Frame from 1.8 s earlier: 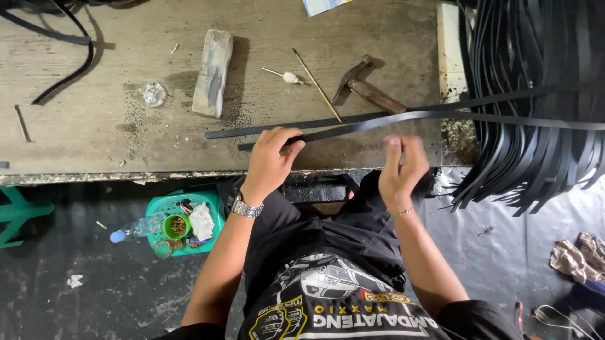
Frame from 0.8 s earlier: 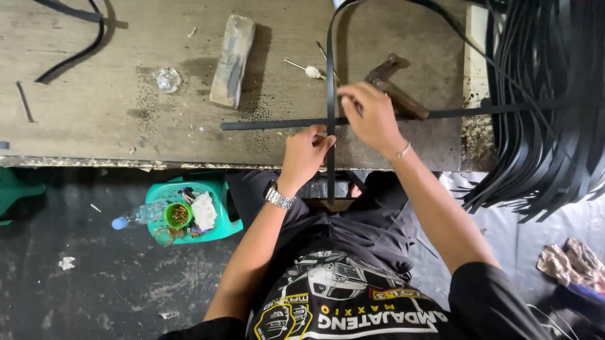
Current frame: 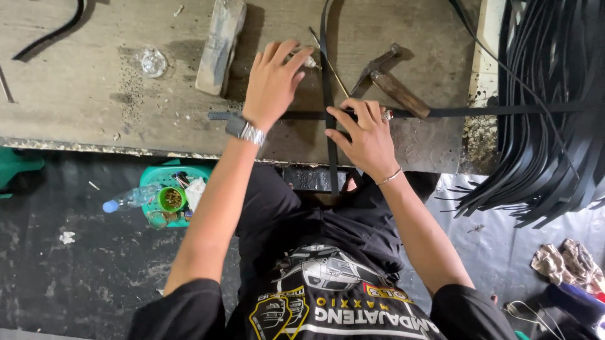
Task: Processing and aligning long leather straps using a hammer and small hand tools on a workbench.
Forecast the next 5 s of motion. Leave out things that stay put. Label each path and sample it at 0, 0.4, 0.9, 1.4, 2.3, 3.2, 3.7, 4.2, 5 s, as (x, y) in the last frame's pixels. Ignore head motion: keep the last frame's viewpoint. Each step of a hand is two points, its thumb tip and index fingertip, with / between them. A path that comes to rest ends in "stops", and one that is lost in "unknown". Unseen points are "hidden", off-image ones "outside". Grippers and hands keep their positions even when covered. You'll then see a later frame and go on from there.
long black leather strap: (327, 80) (328, 78) (325, 87) (319, 90) (324, 88) (324, 90) (323, 88) (324, 85) (319, 87)
thin metal punch with white wrapped grip: (308, 61) (302, 68) (300, 107) (271, 98) (308, 111) (313, 113) (316, 115) (323, 127) (326, 128)
hammer with wooden handle: (390, 85) (390, 85) (390, 85) (390, 85) (390, 85) (390, 85) (390, 85) (390, 85) (382, 109)
left hand: (301, 73)/(307, 54) (306, 72)/(303, 61) (299, 112)/(297, 97) (278, 103)/(273, 89) (309, 115)/(312, 98) (311, 116)/(319, 104) (314, 118)/(321, 106) (326, 130)/(331, 122) (325, 134)/(329, 126)
right hand: (330, 131)/(332, 111) (323, 139)/(331, 108) (325, 147)/(328, 112) (319, 151)/(326, 113) (325, 152)/(328, 112) (326, 150)/(328, 111) (325, 149)/(329, 112) (326, 151)/(329, 113) (373, 131)/(388, 125)

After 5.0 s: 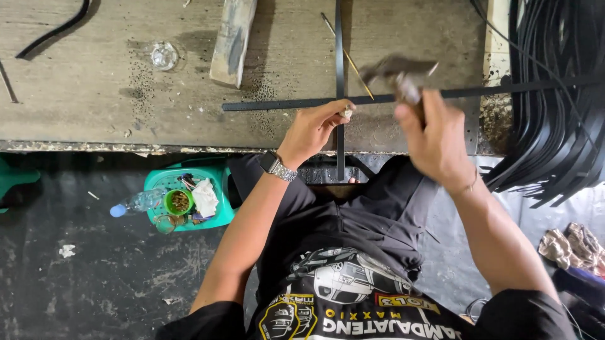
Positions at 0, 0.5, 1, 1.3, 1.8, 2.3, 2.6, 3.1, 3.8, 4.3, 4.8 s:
thin metal punch with white wrapped grip: (347, 111) (344, 117) (345, 109) (309, 78) (332, 95) (273, 75) (327, 94) (335, 95) (341, 106) (344, 110) (343, 110)
hammer with wooden handle: (406, 87) (380, 111) (419, 50) (426, 54) (426, 54) (426, 54) (426, 54) (426, 54) (426, 54) (410, 83) (377, 108)
left hand: (345, 119)/(350, 110) (343, 119)/(352, 114) (344, 117)/(351, 105) (311, 85)/(318, 76) (330, 97)/(335, 85) (273, 80)/(273, 71) (323, 93)/(326, 84) (333, 96)/(339, 84) (334, 111)/(346, 100) (342, 114)/(349, 107) (342, 114)/(349, 111)
right hand: (397, 110)/(411, 105) (377, 135)/(391, 121) (396, 94)/(398, 65) (336, 132)/(343, 100) (333, 140)/(343, 104) (333, 139)/(344, 101) (332, 139)/(343, 100) (334, 139)/(343, 102) (414, 73)/(433, 54) (401, 106)/(415, 103) (379, 132)/(391, 123)

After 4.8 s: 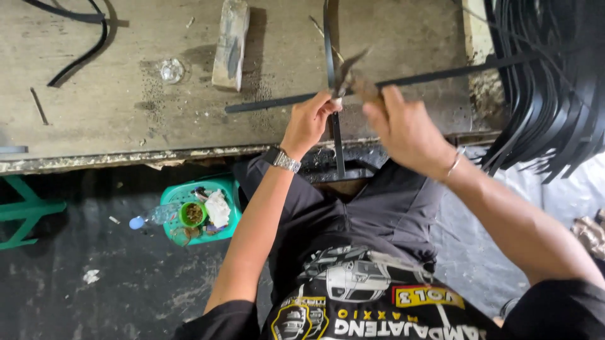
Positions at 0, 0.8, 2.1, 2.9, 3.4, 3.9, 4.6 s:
long black leather strap: (329, 59) (331, 64) (331, 64) (329, 67) (329, 67) (329, 67) (331, 73)
thin metal punch with white wrapped grip: (337, 101) (336, 101) (327, 85) (335, 100) (335, 105) (334, 97) (310, 80)
hammer with wooden handle: (365, 90) (405, 54) (405, 54) (395, 57) (363, 91) (393, 35) (409, 38)
left hand: (336, 105)/(341, 100) (333, 106)/(340, 94) (327, 87)/(332, 77) (330, 105)/(340, 93) (334, 107)/(341, 95) (330, 103)/(338, 94) (311, 81)/(315, 76)
right hand: (369, 112)/(380, 104) (338, 121)/(345, 102) (333, 129)/(336, 94) (393, 72)/(408, 80) (369, 104)/(378, 100) (378, 76)/(375, 53) (330, 127)/(334, 94)

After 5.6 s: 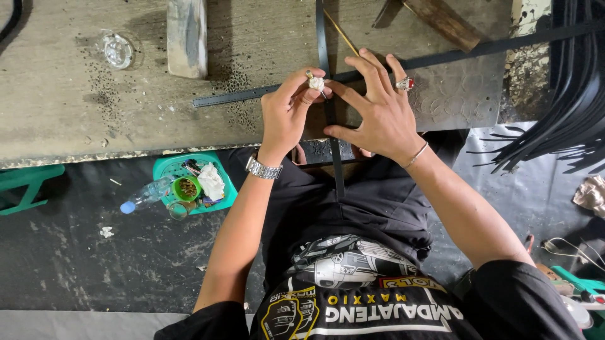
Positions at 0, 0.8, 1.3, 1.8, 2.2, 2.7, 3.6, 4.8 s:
thin metal punch with white wrapped grip: (317, 84) (317, 85) (318, 86) (329, 96) (333, 95) (334, 96) (321, 95) (309, 77)
hammer with wooden handle: (435, 15) (435, 15) (435, 15) (435, 15) outside (412, 110) (438, 3) (438, 3)
left hand: (316, 88)/(321, 74) (318, 91)/(322, 75) (319, 91)/(323, 76) (326, 99)/(335, 89) (328, 102)/(337, 90) (330, 101)/(338, 89) (317, 98)/(322, 80) (306, 86)/(306, 65)
right hand: (321, 131)/(332, 87) (323, 130)/(331, 89) (323, 130)/(332, 88) (356, 95)/(367, 60) (426, 16)/(452, 10) (394, 134)/(409, 111) (324, 115)/(322, 72) (325, 123)/(329, 84)

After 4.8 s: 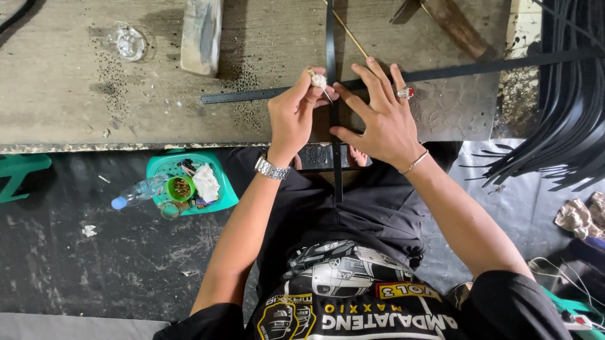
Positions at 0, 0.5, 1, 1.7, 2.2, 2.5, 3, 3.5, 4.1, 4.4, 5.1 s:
thin metal punch with white wrapped grip: (320, 81) (325, 86) (336, 96) (340, 100) (338, 97) (337, 102) (335, 99) (299, 75) (285, 74) (260, 76) (265, 75)
hammer with wooden handle: (448, 19) (448, 19) (448, 19) (386, 102) (379, 105) (433, 26) (422, 37) stops
left hand: (317, 89)/(318, 69) (322, 90)/(328, 76) (330, 101)/(341, 87) (331, 102)/(343, 89) (335, 104)/(345, 91) (334, 106)/(342, 93) (336, 106)/(341, 91) (297, 79)/(296, 56) (285, 80)/(281, 58) (258, 79)/(254, 61) (263, 80)/(263, 61)
right hand: (331, 127)/(337, 89) (331, 128)/(339, 87) (379, 88)/(388, 60) (383, 126)/(407, 124) (382, 131)/(399, 136) (427, 55)/(451, 51) (354, 104)/(346, 85) (333, 123)/(336, 97) (331, 133)/(335, 99) stops

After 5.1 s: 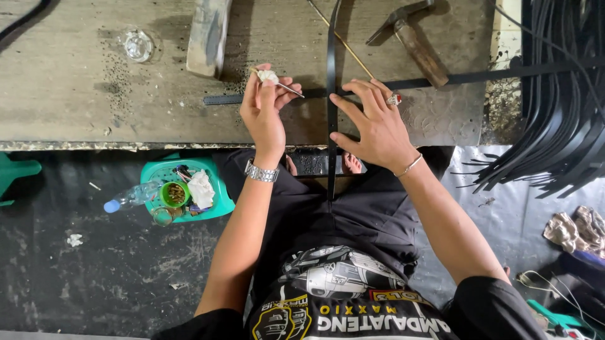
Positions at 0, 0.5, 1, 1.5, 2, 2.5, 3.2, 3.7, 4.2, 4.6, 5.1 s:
thin metal punch with white wrapped grip: (269, 77) (323, 86) (326, 84) (319, 80) (326, 88) (336, 97) (334, 96) (331, 94) (339, 106) stops
hammer with wooden handle: (414, 45) (414, 45) (414, 45) (414, 45) (414, 45) (414, 45) (414, 45) (414, 45) (414, 45) (452, 22) (428, 127)
left hand: (268, 82)/(268, 65) (324, 89)/(326, 74) (324, 87)/(329, 74) (321, 85)/(325, 72) (325, 92)/(330, 79) (335, 101)/(341, 89) (331, 100)/(341, 92) (331, 96)/(339, 89) (335, 110)/(345, 99) (329, 109)/(344, 99) (337, 110)/(344, 102)
right hand: (333, 132)/(333, 99) (335, 135)/(339, 102) (337, 136)/(339, 99) (336, 133)/(340, 97) (337, 135)/(341, 98) (337, 132)/(344, 100) (334, 131)/(343, 102) (335, 134)/(343, 102) (410, 65)/(429, 47) (441, 53)/(445, 72) (402, 149)/(422, 140)

